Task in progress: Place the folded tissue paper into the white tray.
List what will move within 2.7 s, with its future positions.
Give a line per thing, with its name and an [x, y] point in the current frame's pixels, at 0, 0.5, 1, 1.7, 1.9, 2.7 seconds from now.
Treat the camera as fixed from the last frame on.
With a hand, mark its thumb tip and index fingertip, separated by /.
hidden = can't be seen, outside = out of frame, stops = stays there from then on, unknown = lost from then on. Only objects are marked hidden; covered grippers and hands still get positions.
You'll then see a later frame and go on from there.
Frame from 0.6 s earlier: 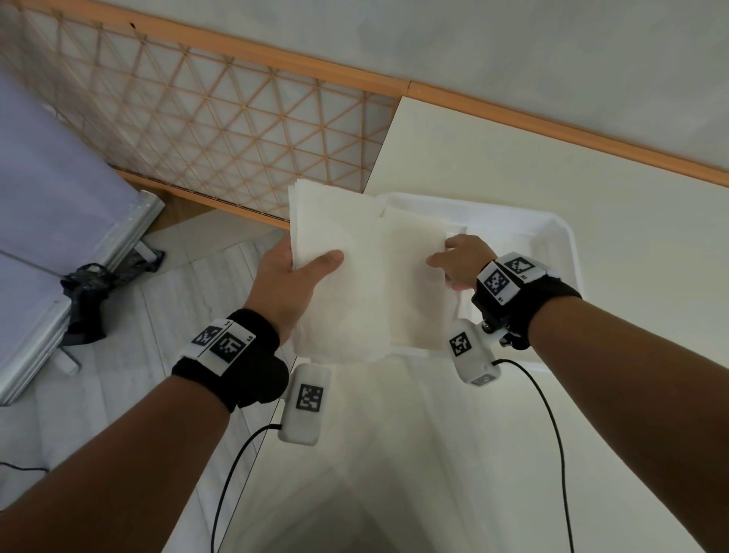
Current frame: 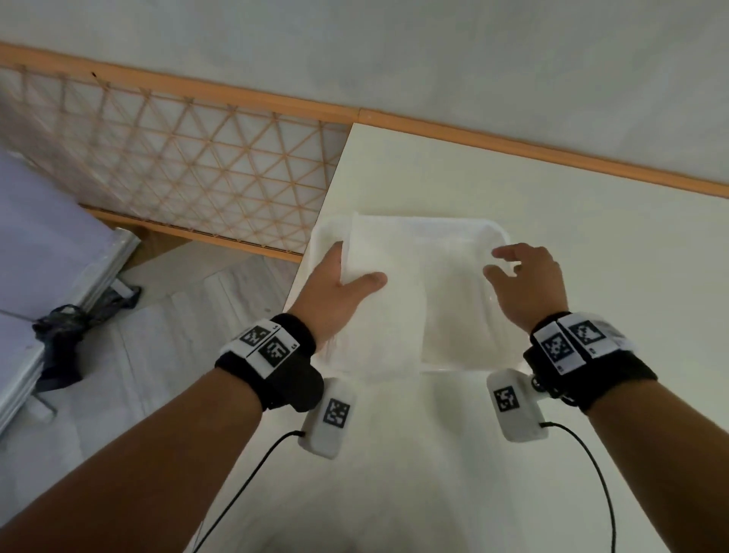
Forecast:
folded white tissue paper: [382, 296] [454, 305] [452, 318] [449, 319] [447, 322] [468, 322]
white plastic tray: [412, 294] [412, 294] [412, 294] [412, 294] [413, 312] [416, 307]
left hand: [384, 272]/[376, 246] [466, 274]/[441, 256] [453, 303]/[424, 278] [446, 311]/[417, 272] [431, 307]/[403, 276] [444, 305]/[432, 293]
right hand: [488, 264]/[494, 250] [516, 324]/[515, 304] [515, 336]/[518, 313] [518, 337]/[511, 306] [517, 337]/[510, 304] [517, 337]/[518, 304]

